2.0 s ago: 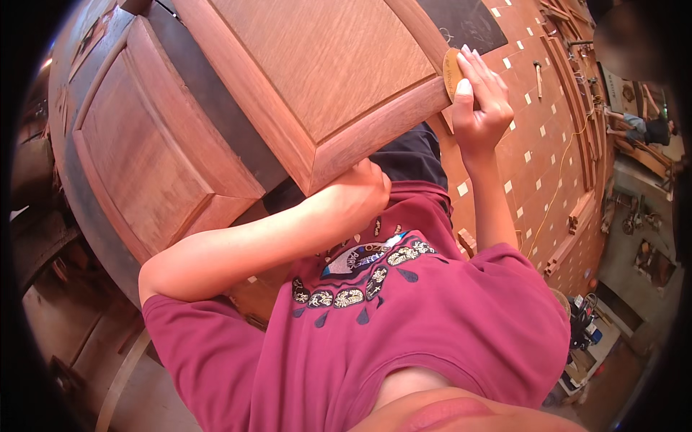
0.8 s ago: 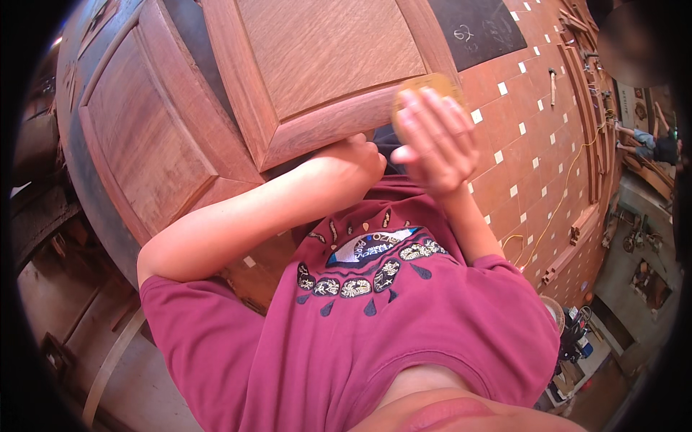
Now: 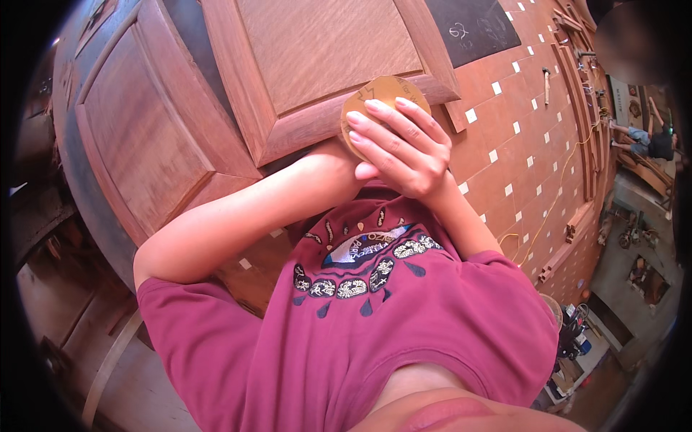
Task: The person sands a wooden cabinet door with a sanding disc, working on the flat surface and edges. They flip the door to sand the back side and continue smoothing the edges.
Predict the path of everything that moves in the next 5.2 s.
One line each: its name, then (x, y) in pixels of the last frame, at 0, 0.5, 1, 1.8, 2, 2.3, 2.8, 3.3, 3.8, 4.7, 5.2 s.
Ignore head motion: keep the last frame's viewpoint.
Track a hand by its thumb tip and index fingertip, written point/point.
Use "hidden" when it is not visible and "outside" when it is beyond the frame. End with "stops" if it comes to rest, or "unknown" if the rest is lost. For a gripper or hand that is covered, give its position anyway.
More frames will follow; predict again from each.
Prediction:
round yellow-brown sanding disc: (385, 117) (364, 113) (386, 87) (481, 31) (463, 49) (472, 41) (483, 40) (470, 41) (487, 50) (467, 55) (477, 49)
lighter wooden panelled cabinet door: (322, 35) (323, 30) outside outside (353, 12) stops
left hand: (382, 167)/(386, 158) (365, 167)/(383, 152) (380, 241)/(415, 215) outside (435, 7)/outside outside outside (431, 2)/outside outside (432, 8)/(430, 1) (429, 8)/outside
right hand: (351, 164)/(354, 134) (324, 163)/(325, 131) (350, 137)/(358, 106) (467, 49)/(466, 31) (442, 71)/(442, 54) (452, 60)/(457, 46) (469, 61)/(468, 46) (462, 60)/(457, 47) (472, 67)/(471, 52) (466, 72)/(454, 70) (471, 69)/(459, 60)

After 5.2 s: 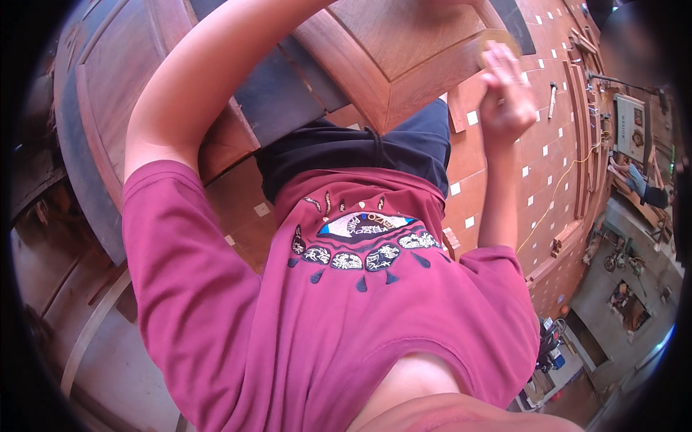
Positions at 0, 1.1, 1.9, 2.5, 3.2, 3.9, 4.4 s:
round yellow-brown sanding disc: (496, 53) (440, 83) (388, 115) (498, 53) (392, 114) (502, 41) (487, 52)
left hand: (453, 6)/outside outside outside outside (458, 10)/outside stops
right hand: (487, 72)/(477, 61) (414, 113)/(419, 93) (371, 157)/(372, 135) (486, 68)/(481, 61) (365, 162)/(375, 142) (497, 57)/(488, 48) (473, 68)/(464, 64)

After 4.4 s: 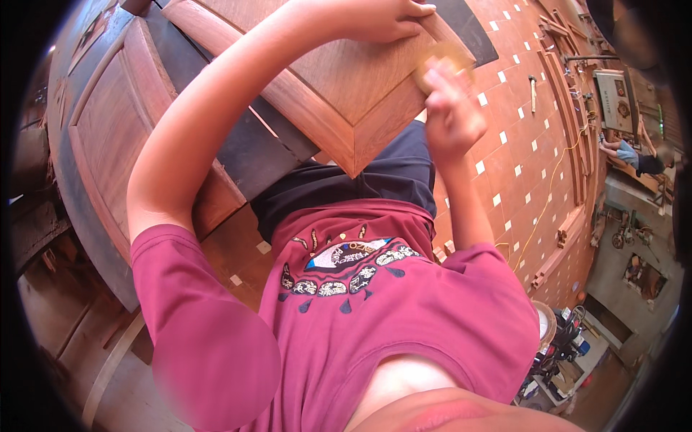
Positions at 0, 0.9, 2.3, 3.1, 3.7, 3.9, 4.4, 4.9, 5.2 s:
round yellow-brown sanding disc: (444, 70) (423, 88) (490, 73) (425, 73) (380, 126) (364, 146) (440, 77) (390, 115) (404, 123)
right hand: (433, 89)/(424, 87) (409, 110)/(404, 109) (497, 95)/(492, 70) (412, 93)/(405, 57) (357, 165)/(346, 130) (342, 182)/(332, 149) (424, 106)/(417, 73) (380, 147)/(367, 119) (392, 153)/(378, 126)

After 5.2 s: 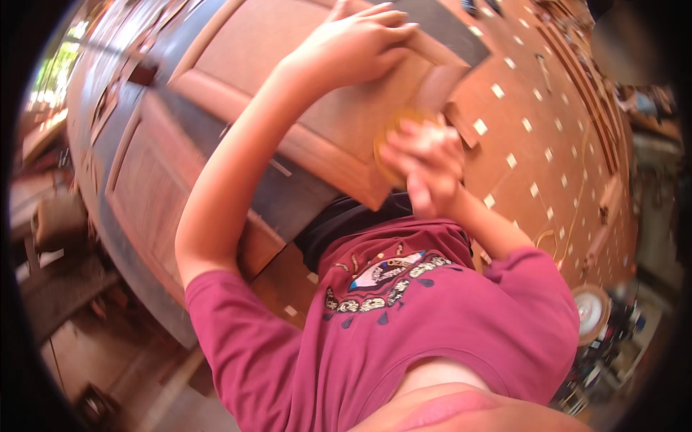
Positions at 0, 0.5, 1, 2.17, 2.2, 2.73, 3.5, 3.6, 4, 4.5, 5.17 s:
round yellow-brown sanding disc: (409, 146) (410, 120) (395, 143) (415, 128) (433, 101) (445, 79) (365, 184) (365, 181) (353, 183) (355, 185) (306, 147)
left hand: (401, 52)/(408, 30) (390, 54)/(396, 30) (392, 54)/(396, 35) (391, 57)/(396, 34) (393, 59)/(397, 35) (394, 53)/(399, 28) (396, 50)/(403, 28) (396, 38)/(397, 17) (241, 139)/(239, 126) (379, 266)/(378, 250) (386, 247)/(401, 222)
right hand: (404, 177)/(386, 155) (411, 153)/(393, 130) (387, 164)/(375, 153) (431, 142)/(407, 137) (446, 114)/(422, 109) (453, 99)/(432, 91) (369, 210)/(355, 197) (366, 207)/(352, 194) (366, 212)/(344, 199) (353, 199)/(333, 184) (286, 137)/(239, 115)

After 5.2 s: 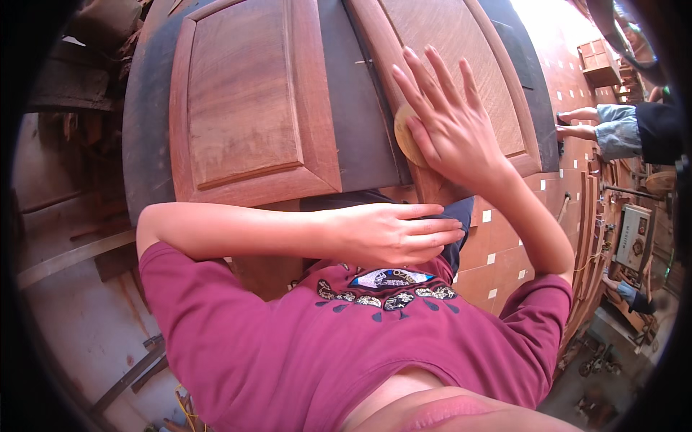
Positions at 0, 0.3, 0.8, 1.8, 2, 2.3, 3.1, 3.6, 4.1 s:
round yellow-brown sanding disc: (419, 135) (378, 40) outside hidden hidden hidden hidden hidden (350, 45)
left hand: (409, 256)/(436, 245) (425, 247)/(455, 232) (395, 249)/(423, 239) (380, 239)/(402, 231) (378, 239)/(401, 232) (384, 237)/(390, 234) stops
right hand: (410, 114)/(395, 66) (365, 27)/outside outside outside outside outside outside outside (338, 33)/(336, 0)

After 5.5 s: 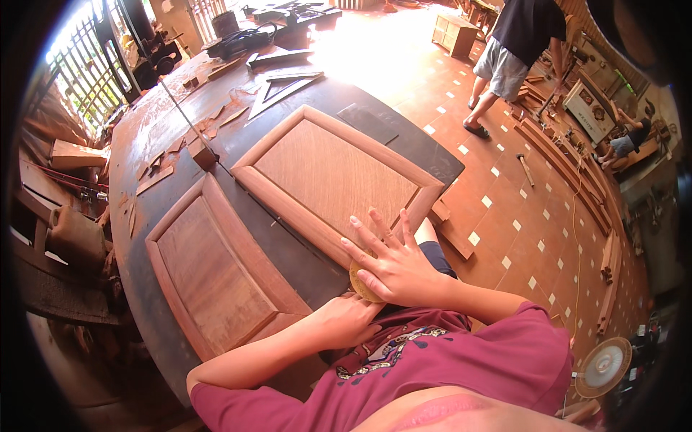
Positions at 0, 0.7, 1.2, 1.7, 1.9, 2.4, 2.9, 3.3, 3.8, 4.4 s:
round yellow-brown sanding disc: (372, 279) (380, 269) (429, 202) (379, 263) (361, 280) (406, 227) (390, 246) (440, 183) (379, 256) (425, 197)
left hand: (375, 329)/(382, 299) (384, 320)/(383, 301) (381, 318)/(386, 289) (380, 325)/(383, 309) (375, 327)/(375, 314) (380, 325)/(384, 309) (384, 329)/(387, 312) (383, 328)/(380, 318) (378, 329)/(375, 319) (380, 328)/(375, 321)
right hand: (361, 274)/(343, 242) (372, 262)/(360, 236) (428, 189)/(430, 166) (358, 261)/(350, 221) (342, 291)/(329, 245) (396, 221)/(399, 181) (379, 248)/(376, 204) (431, 173)/(432, 151) (365, 260)/(356, 218) (389, 224)/(382, 190)

